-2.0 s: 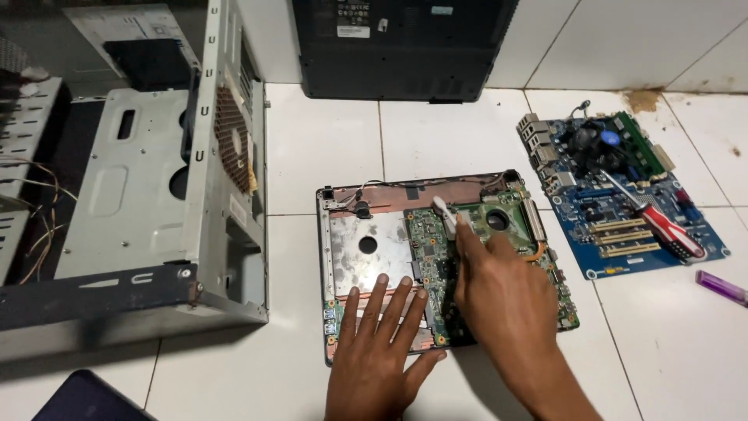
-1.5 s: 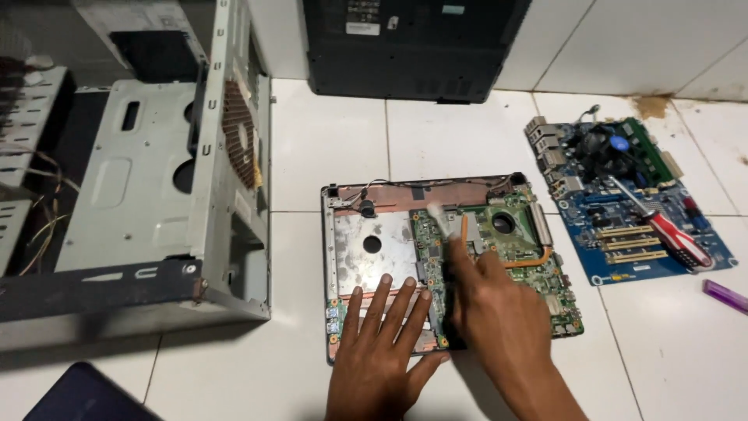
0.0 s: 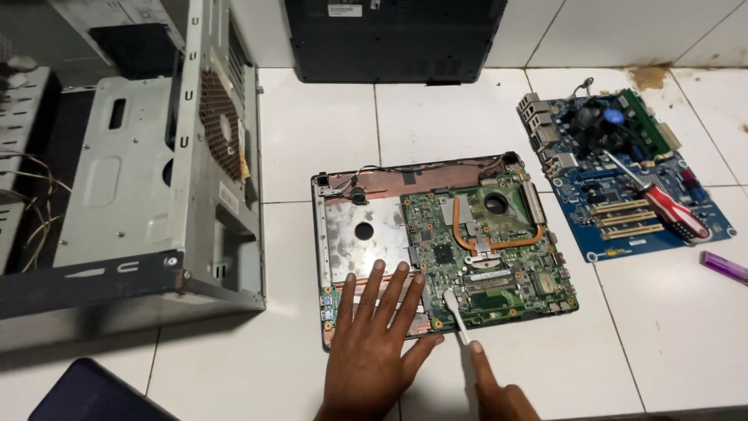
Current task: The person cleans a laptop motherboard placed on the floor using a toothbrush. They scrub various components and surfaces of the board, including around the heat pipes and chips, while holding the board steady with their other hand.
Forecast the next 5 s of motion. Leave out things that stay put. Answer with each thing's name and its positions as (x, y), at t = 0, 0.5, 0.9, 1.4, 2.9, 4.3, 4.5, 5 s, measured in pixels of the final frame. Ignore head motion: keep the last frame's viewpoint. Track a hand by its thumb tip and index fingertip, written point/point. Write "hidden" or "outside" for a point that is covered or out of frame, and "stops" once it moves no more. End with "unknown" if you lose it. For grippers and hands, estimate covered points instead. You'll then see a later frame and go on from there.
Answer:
white and purple toothbrush: (467, 337) (438, 307) (446, 327) (499, 328) (528, 259) (490, 385) (472, 317) (446, 294)
open laptop base with green motherboard: (435, 248) (434, 252) (434, 255) (431, 264) (437, 249) (442, 256) (444, 257) (441, 248)
right hand: (482, 389)/(472, 348) (439, 345)/(446, 310) (451, 374)/(455, 329) (524, 393)/(511, 339) (562, 256)/(548, 255) outside/(493, 400) (474, 362)/(478, 319) (457, 337)/(451, 301)

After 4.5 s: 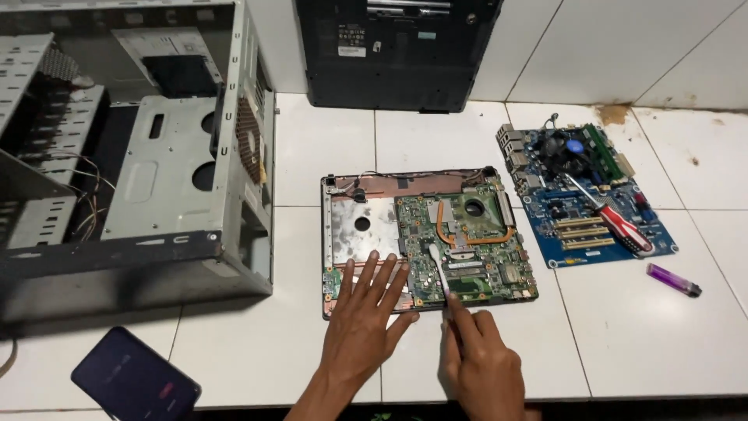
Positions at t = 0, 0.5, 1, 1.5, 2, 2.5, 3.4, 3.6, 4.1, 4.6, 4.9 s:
white and purple toothbrush: (446, 292) (426, 273) (420, 257) (447, 206) (436, 201) (432, 195) (443, 255) (432, 278) (449, 311) (457, 333) (499, 327)
right hand: (447, 329)/(451, 293) (433, 307)/(431, 279) (425, 290)/(422, 263) (452, 234)/(450, 208) (442, 214)/(441, 203) (437, 209)/(434, 200) (467, 290)/(451, 258) (462, 305)/(446, 270) (478, 337)/(459, 314) (482, 344)/(467, 332) (514, 372)/(504, 326)

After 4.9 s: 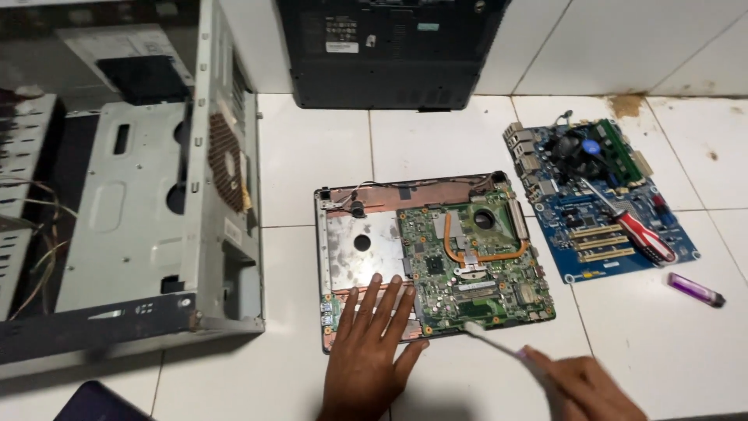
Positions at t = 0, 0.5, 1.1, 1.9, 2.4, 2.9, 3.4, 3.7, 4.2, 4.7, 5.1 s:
white and purple toothbrush: (514, 352) (489, 342) (555, 343) (526, 333) (563, 334) (572, 301) (552, 288) (552, 280) (578, 282) (583, 288) (582, 308)
right hand: (533, 404)/(518, 350) (536, 364)/(506, 337) (590, 367)/(572, 338) (546, 375)/(530, 345) (591, 373)/(568, 345) (612, 335)/(589, 302) (597, 311)/(573, 284) (589, 312)/(561, 283) (624, 322)/(599, 289) (614, 331)/(599, 299) (620, 341)/(610, 312)

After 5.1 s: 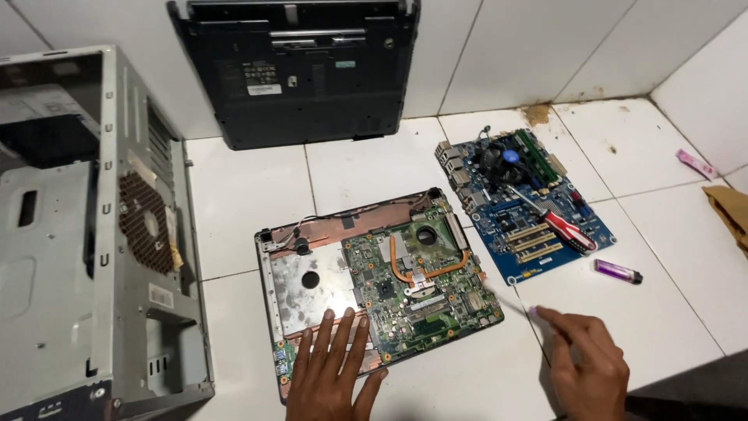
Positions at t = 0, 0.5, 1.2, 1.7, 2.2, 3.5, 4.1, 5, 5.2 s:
white and purple toothbrush: (524, 308) (530, 319) (531, 324) (496, 354) (474, 337) (484, 355) (498, 295) (452, 271) (444, 268)
right hand: (560, 334)/(547, 307) (569, 343)/(555, 319) (567, 346)/(546, 323) (510, 407)/(501, 353) (485, 385)/(485, 354) (504, 387)/(487, 355) (527, 310)/(504, 290) (477, 315)/(452, 281) (470, 298)/(452, 266)

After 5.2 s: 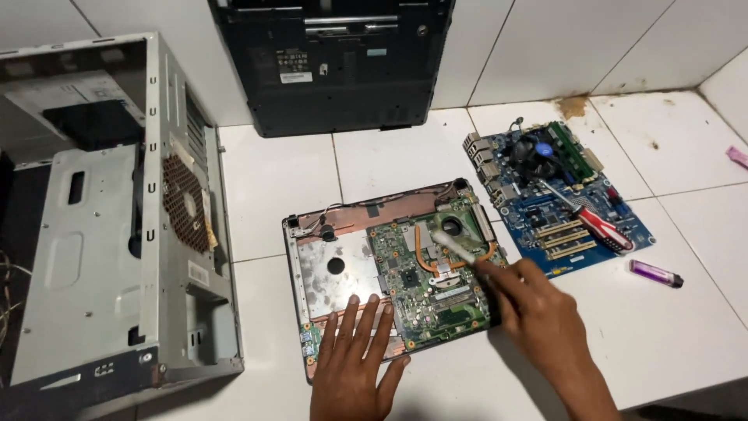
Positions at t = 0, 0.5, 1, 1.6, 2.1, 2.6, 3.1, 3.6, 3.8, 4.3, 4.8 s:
white and purple toothbrush: (472, 260) (461, 247) (513, 246) (512, 249) (514, 260) (556, 228) (440, 193) (487, 306) (499, 327) (460, 303) (488, 317)
open laptop base with green motherboard: (400, 275) (400, 274) (401, 274) (405, 278) (403, 275) (407, 277) (395, 269) (392, 293) (395, 290) (388, 243) (373, 229)
left hand: (409, 356)/(390, 306) (408, 356)/(389, 306) (408, 356)/(390, 306) (408, 357)/(392, 307) (409, 356)/(392, 305) (407, 358)/(391, 308) (324, 349)/(354, 286) (363, 319)/(322, 269) (370, 334)/(325, 276) (370, 342)/(331, 274) (342, 331)/(334, 291)
right hand: (498, 291)/(481, 258) (489, 278)/(472, 246) (528, 272)/(520, 245) (525, 278)/(518, 251) (526, 285)/(519, 262) (543, 266)/(543, 239) (450, 211)/(452, 211) (491, 332)/(493, 292) (508, 361)/(503, 318) (472, 326)/(479, 292) (511, 343)/(492, 306)

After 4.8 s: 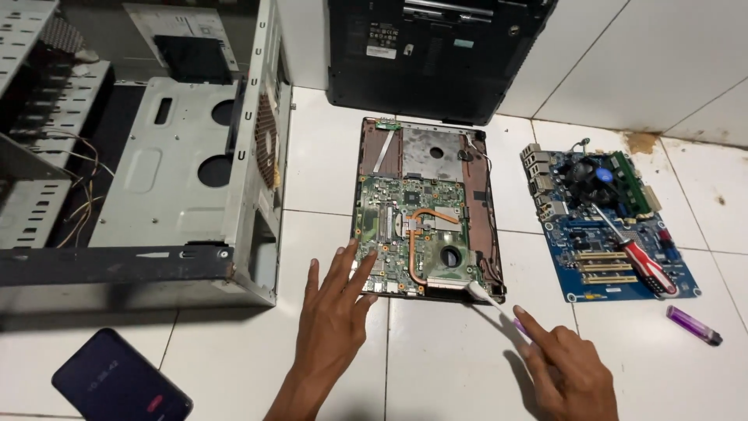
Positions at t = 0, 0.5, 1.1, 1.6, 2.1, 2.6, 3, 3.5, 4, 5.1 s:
white and purple toothbrush: (513, 319) (499, 315) (412, 305) (448, 317) (403, 304) (380, 326) (402, 299) (394, 309) (396, 326) (437, 266)
right hand: (530, 350)/(521, 309) (518, 339)/(499, 306) (434, 323)/(434, 310) (464, 329)/(459, 321) (406, 355)/(398, 319) (374, 363)/(373, 336) (403, 334)/(402, 303) (399, 340)/(397, 306) (412, 353)/(408, 313) (464, 281)/(444, 262)

